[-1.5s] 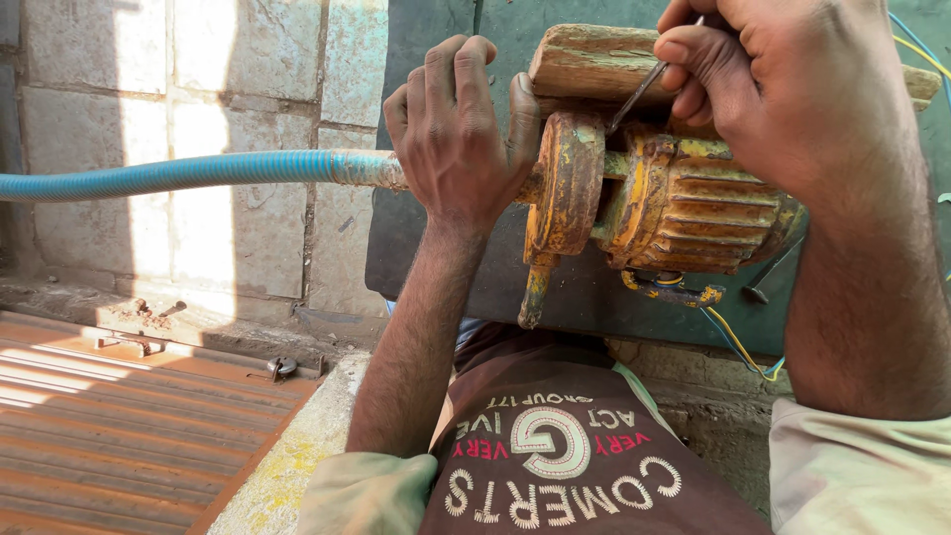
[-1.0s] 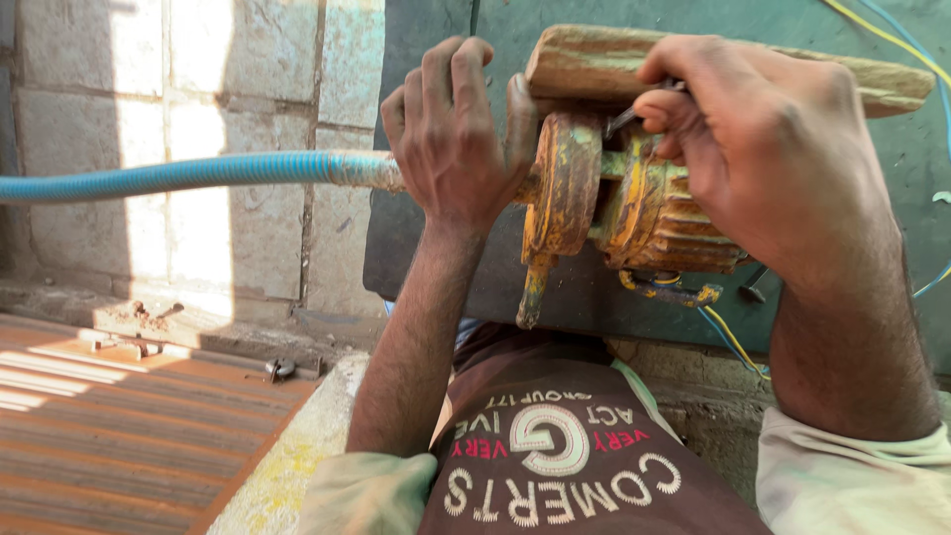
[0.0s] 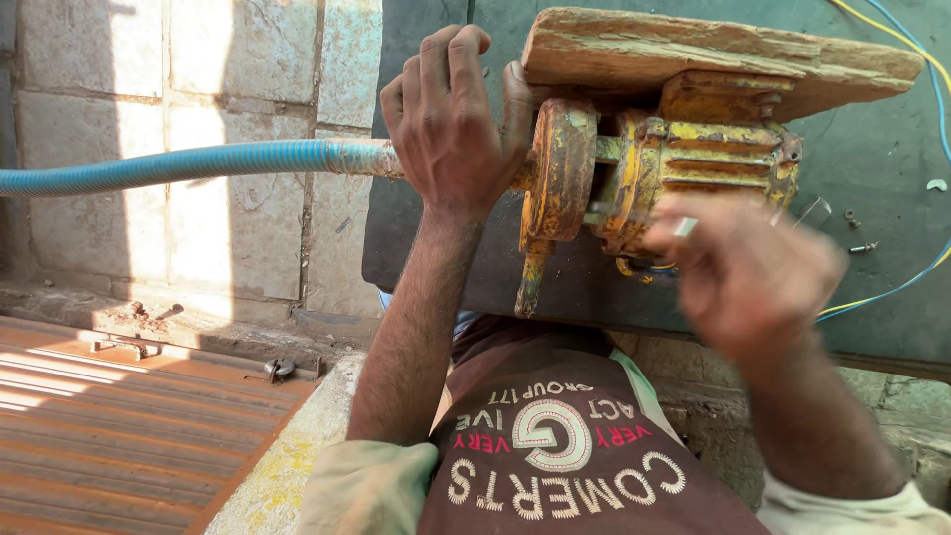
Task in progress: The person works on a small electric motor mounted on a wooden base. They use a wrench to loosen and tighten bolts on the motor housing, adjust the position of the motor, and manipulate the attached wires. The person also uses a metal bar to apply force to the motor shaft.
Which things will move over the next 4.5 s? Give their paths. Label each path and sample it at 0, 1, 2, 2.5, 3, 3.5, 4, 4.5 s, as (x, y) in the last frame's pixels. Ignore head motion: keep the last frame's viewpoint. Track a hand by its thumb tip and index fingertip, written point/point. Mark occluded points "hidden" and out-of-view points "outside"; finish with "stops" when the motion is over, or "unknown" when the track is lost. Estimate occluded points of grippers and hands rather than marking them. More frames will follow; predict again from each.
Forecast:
small steel wrench: (613, 138) (634, 68) (651, 152) (642, 64) (617, 117) (622, 157) (617, 150) (648, 136)
rusty yellow pump motor on wooden base: (654, 171) (646, 177) (643, 172) (648, 172) (620, 175) (650, 162) (647, 152) (640, 151)
right hand: (667, 205)/(668, 190) (658, 21)/(668, 46) (683, 155)/(693, 147) (652, 6)/(663, 17) (637, 112)/(658, 119) (625, 195)/(645, 192) (623, 194)/(645, 194) (669, 161)/(686, 162)

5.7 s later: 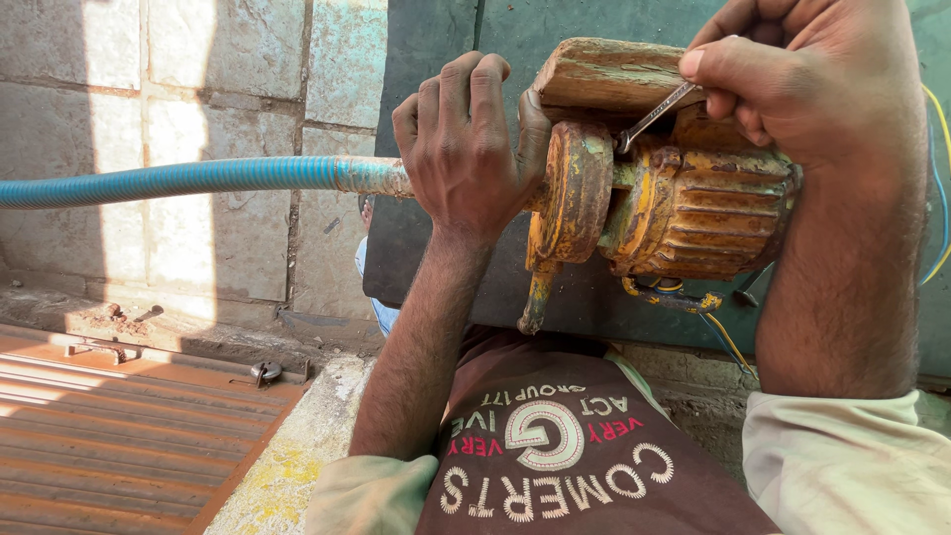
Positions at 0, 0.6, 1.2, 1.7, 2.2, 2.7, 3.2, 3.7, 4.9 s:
small steel wrench: (664, 107) (668, 115) (631, 115) (623, 160) (615, 199) (631, 195) (628, 192) (632, 194) (675, 131)
right hand: (693, 56)/(700, 58) (710, 57)/(713, 70) (645, 53)/(655, 54) (644, 139)/(665, 135) (590, 253)/(604, 250) (633, 241)/(655, 223) (633, 236)/(651, 234) (636, 232)/(655, 240) (727, 131)/(715, 123)

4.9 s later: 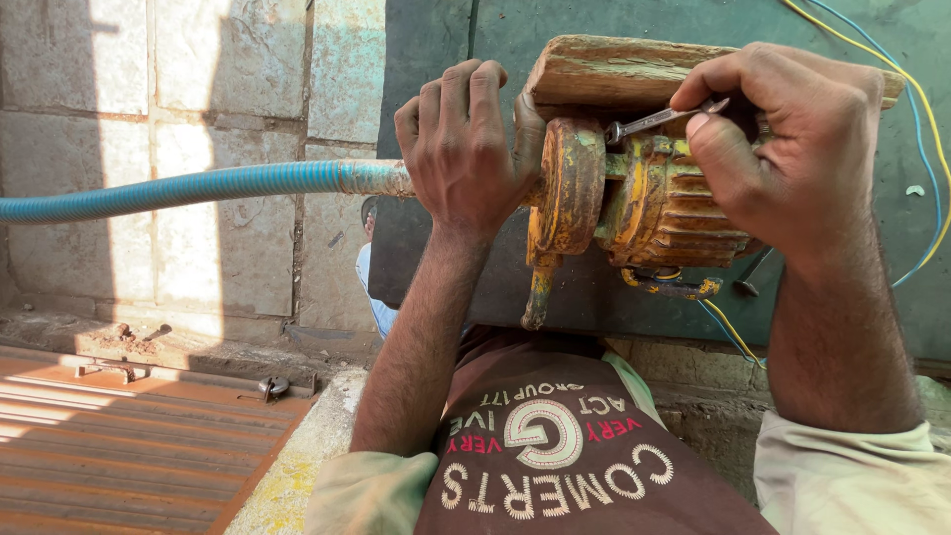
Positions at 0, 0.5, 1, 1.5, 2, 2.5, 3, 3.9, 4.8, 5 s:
small steel wrench: (663, 116) (661, 99) (638, 102) (613, 166) (632, 136) (651, 106) (656, 114) (622, 170) (652, 126) (647, 135)
right hand: (712, 113)/(700, 106) (706, 76)/(681, 70) (690, 58)/(670, 64) (609, 201)/(612, 193) (717, 185)/(702, 178) (706, 66)/(678, 74) (711, 71)/(683, 78) (613, 213)/(622, 196) (705, 97)/(674, 103) (689, 121)/(667, 125)

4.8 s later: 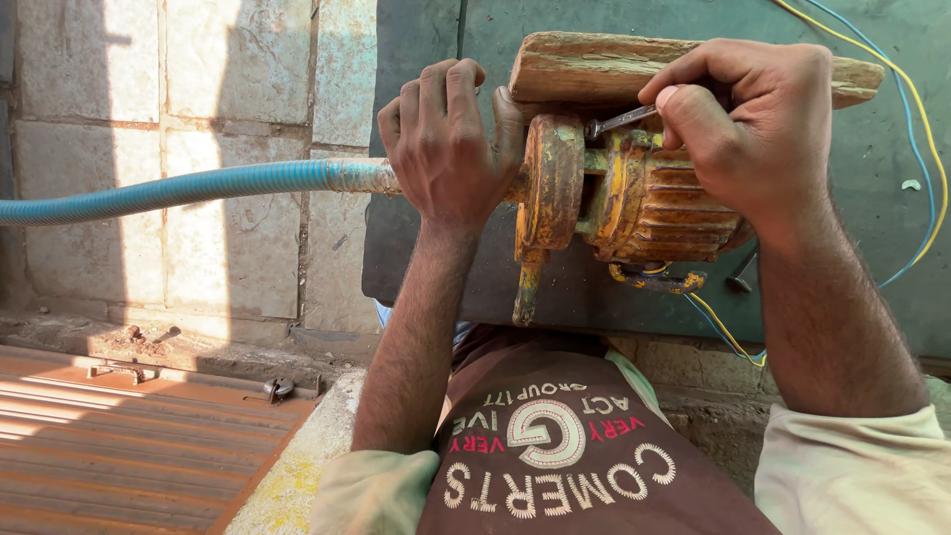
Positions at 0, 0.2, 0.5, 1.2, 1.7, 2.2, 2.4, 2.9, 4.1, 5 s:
small steel wrench: (633, 116) (627, 125) (595, 178) (646, 114) (640, 110) (592, 179) (600, 202) (632, 124) (633, 94) (600, 157)
rusty yellow pump motor on wooden base: (635, 187) (638, 187) (640, 185) (637, 187) (636, 185) (637, 189) (637, 189) (636, 189) (634, 173) (642, 166)
right hand: (683, 85)/(654, 92) (668, 109)/(647, 114) (591, 226)/(595, 206) (697, 82)/(671, 91) (685, 77)/(660, 88) (589, 233)/(594, 208) (603, 237)/(607, 219) (675, 110)/(660, 117) (681, 57)/(659, 67) (591, 229)/(591, 194)

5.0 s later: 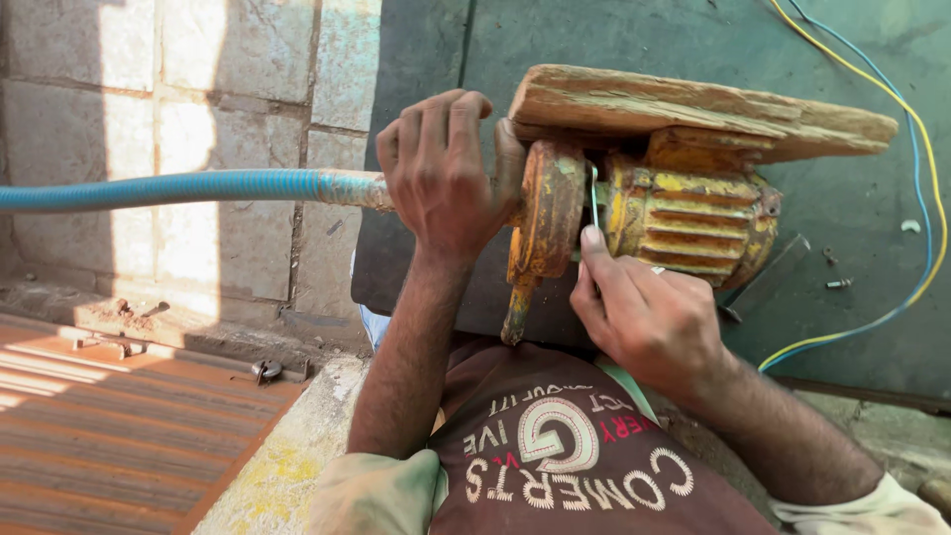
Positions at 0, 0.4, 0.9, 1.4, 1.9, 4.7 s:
small steel wrench: (594, 205) (638, 163) (630, 149) (616, 162) (591, 212) hidden
rusty yellow pump motor on wooden base: (636, 214) (630, 226) (631, 221) (631, 223) (635, 221) (604, 208)
right hand: (581, 275)/(583, 242) (706, 152)/(676, 156) (679, 122)/(652, 129) (666, 146)/(642, 152) (575, 274)/(575, 248) (640, 240)/(640, 249)

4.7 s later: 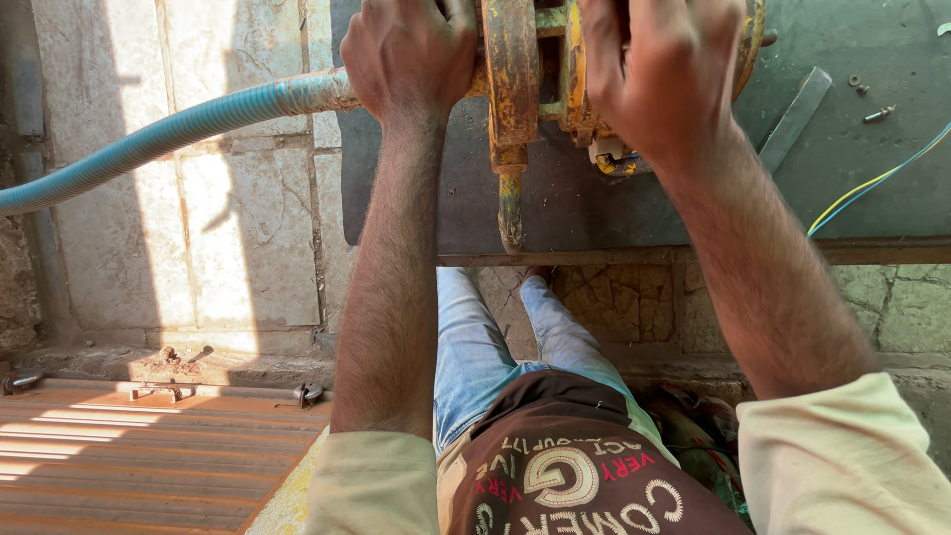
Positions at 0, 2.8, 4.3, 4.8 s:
rusty yellow pump motor on wooden base: (576, 67) (577, 73) (599, 64) (597, 65)

